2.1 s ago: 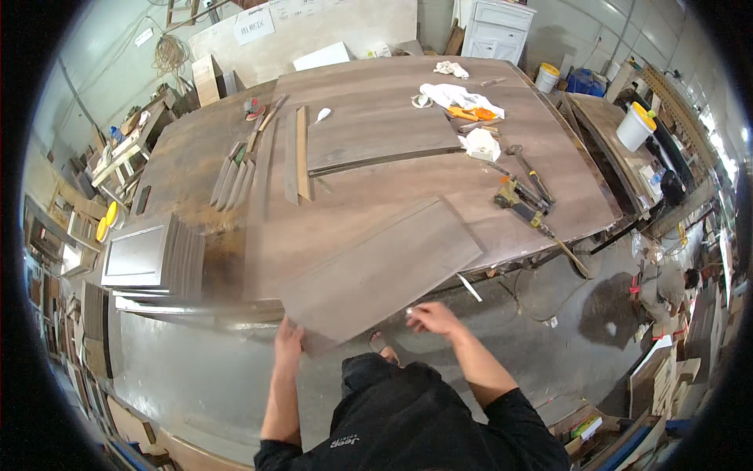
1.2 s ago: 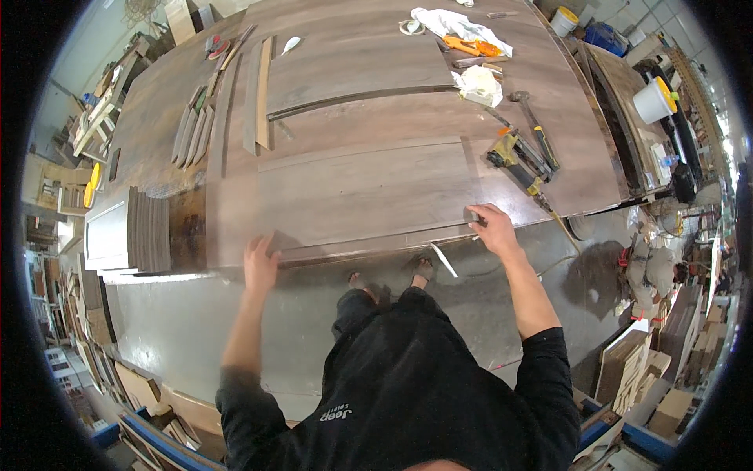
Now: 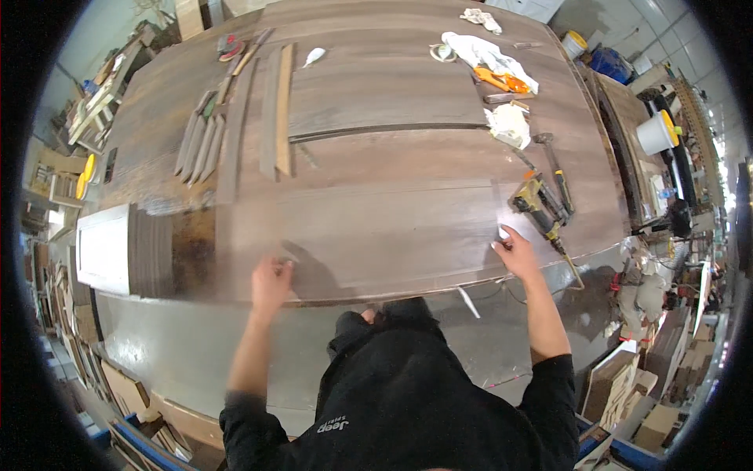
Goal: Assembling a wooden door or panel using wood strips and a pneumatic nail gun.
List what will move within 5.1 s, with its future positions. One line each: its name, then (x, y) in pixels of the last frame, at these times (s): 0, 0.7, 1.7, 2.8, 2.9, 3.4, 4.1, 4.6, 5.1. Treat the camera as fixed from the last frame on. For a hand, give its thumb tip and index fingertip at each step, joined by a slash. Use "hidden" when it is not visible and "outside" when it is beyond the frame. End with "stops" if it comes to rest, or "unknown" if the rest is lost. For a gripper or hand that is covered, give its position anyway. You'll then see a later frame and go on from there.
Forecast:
yellow pneumatic nail gun: (535, 206) (535, 206) (535, 206) (535, 206) (535, 206) (535, 206) (536, 200) (533, 269) (526, 268)
left hand: (290, 263)/(275, 242) (272, 215)/(273, 213) (303, 283)/(290, 260) (282, 287)/(274, 269) (280, 287)/(270, 268) (449, 281)/(457, 253) (466, 269)/(470, 242) (469, 270)/(474, 245) (470, 268)/(478, 243)
right hand: (493, 244)/(501, 223) (491, 198)/(485, 190) (506, 250)/(506, 236) (492, 263)/(492, 252) (492, 262)/(494, 248) (503, 240)/(499, 227) (520, 213)/(528, 179) (528, 262)/(522, 242) (515, 267)/(512, 245)

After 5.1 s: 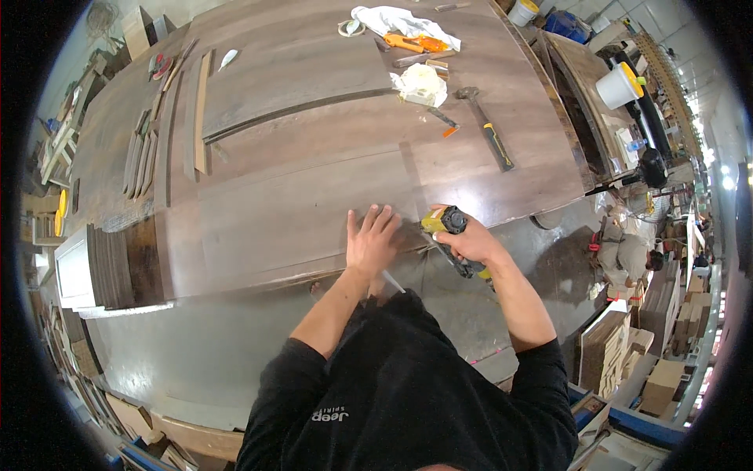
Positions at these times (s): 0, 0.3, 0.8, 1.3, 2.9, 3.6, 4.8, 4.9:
yellow pneumatic nail gun: (451, 235) (450, 239) (452, 279) (454, 254) (273, 271) (218, 278) (210, 272) (210, 273)
left hand: (395, 242)/(398, 214) (395, 241)/(395, 215) (386, 245)/(386, 220) (393, 241)/(390, 215) (229, 279)/(220, 263) (227, 256)/(222, 258) (229, 278)/(225, 282) (229, 278)/(224, 283)
right hand: (436, 235)/(433, 212) (432, 242)/(437, 220) (435, 276)/(441, 254) (443, 255)/(441, 225) (282, 279)/(269, 243) (230, 288)/(221, 262) (224, 281)/(213, 257) (223, 281)/(213, 257)

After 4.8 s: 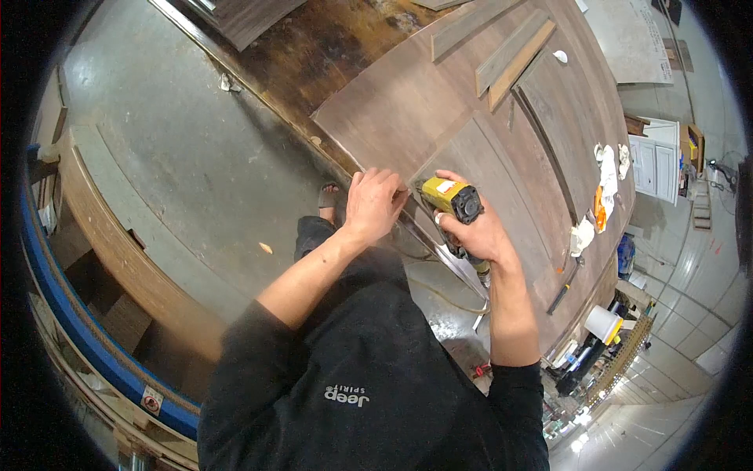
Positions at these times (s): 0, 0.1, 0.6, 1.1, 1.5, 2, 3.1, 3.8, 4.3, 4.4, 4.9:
yellow pneumatic nail gun: (449, 206) (449, 206) (509, 168) (505, 141) (510, 142) (510, 150) (476, 177) (472, 278) (507, 314) (521, 312) (553, 272)
left hand: (404, 193)/(396, 191) (404, 192)/(396, 191) (419, 177)/(416, 164) (441, 158)/(433, 149) (440, 159)/(433, 150) (434, 161)/(430, 148) (407, 204)/(407, 174) (428, 179)/(435, 149) (489, 222)/(507, 204) (502, 210)/(516, 193) (505, 200)/(510, 186)
right hand: (440, 220)/(439, 178) (439, 220)/(438, 177) (506, 161)/(504, 129) (504, 131)/(498, 109) (507, 129)/(502, 110) (507, 141)/(504, 118) (462, 173)/(460, 144) (463, 284)/(479, 247) (506, 308)/(518, 295) (521, 306)/(531, 294) (554, 268)/(555, 255)

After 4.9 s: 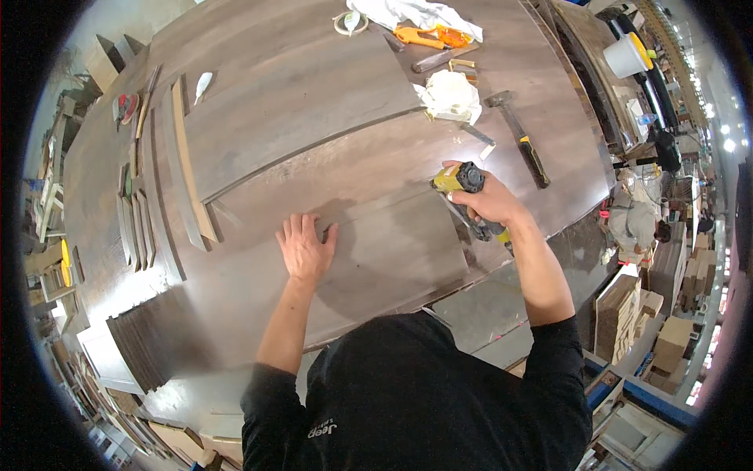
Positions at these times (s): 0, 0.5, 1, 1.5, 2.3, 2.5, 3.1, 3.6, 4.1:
yellow pneumatic nail gun: (464, 191) (461, 187) (472, 194) (469, 192) (476, 227) (480, 236) (483, 262) (406, 337) (345, 351)
left hand: (332, 227)/(317, 216) (333, 229)/(317, 218) (333, 228)/(318, 217) (331, 226)/(316, 216) (329, 224)/(311, 215) (330, 223)/(313, 214) (326, 222)/(310, 211) (313, 331)/(305, 298) unknown
right hand: (452, 196)/(447, 169) (454, 195)/(442, 164) (464, 197)/(456, 169) (465, 200)/(454, 166) (464, 232)/(462, 203) (470, 240)/(467, 209) (469, 269)/(472, 233) (393, 355)/(395, 314) (338, 363)/(331, 328)

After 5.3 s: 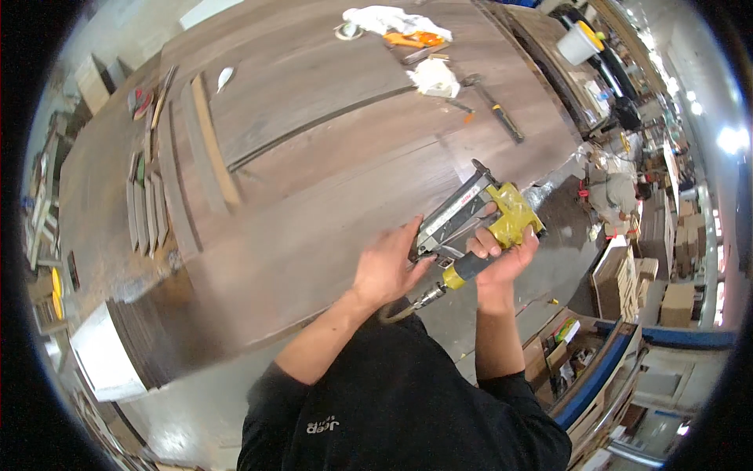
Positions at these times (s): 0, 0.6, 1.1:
yellow pneumatic nail gun: (488, 224) (511, 231) (496, 252)
left hand: (432, 260)/(416, 218) (419, 224)/(422, 207) (459, 124)/(453, 119)
right hand: (529, 225)/(506, 187) (544, 239)/(529, 208) (508, 265)/(499, 235)

